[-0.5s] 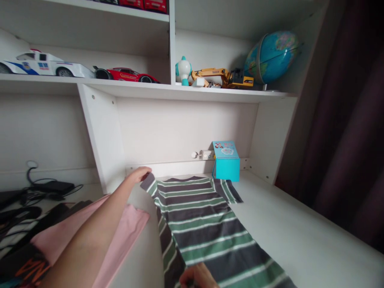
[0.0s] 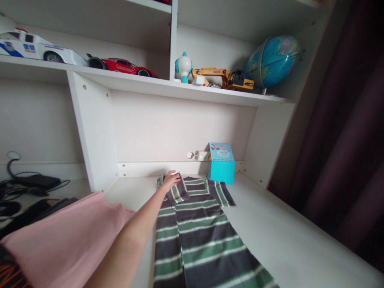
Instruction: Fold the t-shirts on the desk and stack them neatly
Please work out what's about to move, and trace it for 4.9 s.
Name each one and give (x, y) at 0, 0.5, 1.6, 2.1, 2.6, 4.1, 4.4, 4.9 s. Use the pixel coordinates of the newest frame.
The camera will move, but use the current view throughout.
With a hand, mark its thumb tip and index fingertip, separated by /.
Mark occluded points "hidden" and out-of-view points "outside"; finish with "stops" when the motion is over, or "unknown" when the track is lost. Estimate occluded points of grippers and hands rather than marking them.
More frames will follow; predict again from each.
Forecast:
green and dark gray striped t-shirt: (201, 232) (198, 227) (191, 224) (193, 225) (194, 230) (187, 231) (188, 234) (183, 230)
left hand: (179, 176)/(177, 172) (154, 184)/(157, 180) (159, 190)/(162, 185) (159, 190)/(163, 186) (164, 186)/(167, 181) (166, 188)/(165, 181) (165, 189)/(166, 183) (163, 189)/(165, 186)

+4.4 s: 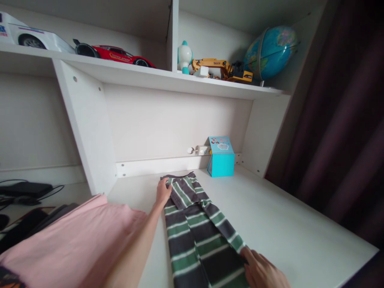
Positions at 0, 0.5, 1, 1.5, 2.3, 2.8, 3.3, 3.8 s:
green and dark gray striped t-shirt: (198, 226) (193, 223) (191, 221) (198, 230) (205, 249) (219, 274) (196, 227) (195, 232)
left hand: (169, 186)/(169, 179) (167, 185)/(168, 182) (177, 181)/(178, 176) (204, 193)/(194, 184) outside outside (168, 200)/(169, 201) (167, 204)/(169, 200)
right hand: (244, 260)/(234, 255) (222, 245)/(215, 228) (214, 258)/(211, 233) (218, 257)/(214, 232) unknown

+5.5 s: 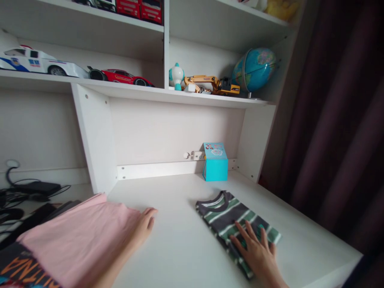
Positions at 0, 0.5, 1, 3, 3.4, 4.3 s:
green and dark gray striped t-shirt: (234, 222) (235, 220) (237, 213) stops
pink t-shirt: (84, 234) (84, 234) (84, 234) (259, 250) (200, 143) (189, 228)
left hand: (151, 218)/(158, 213) (152, 218)/(158, 215) (151, 222)/(159, 219) (184, 278)/(169, 273) (130, 134)/(131, 137) (173, 212)/(169, 199)

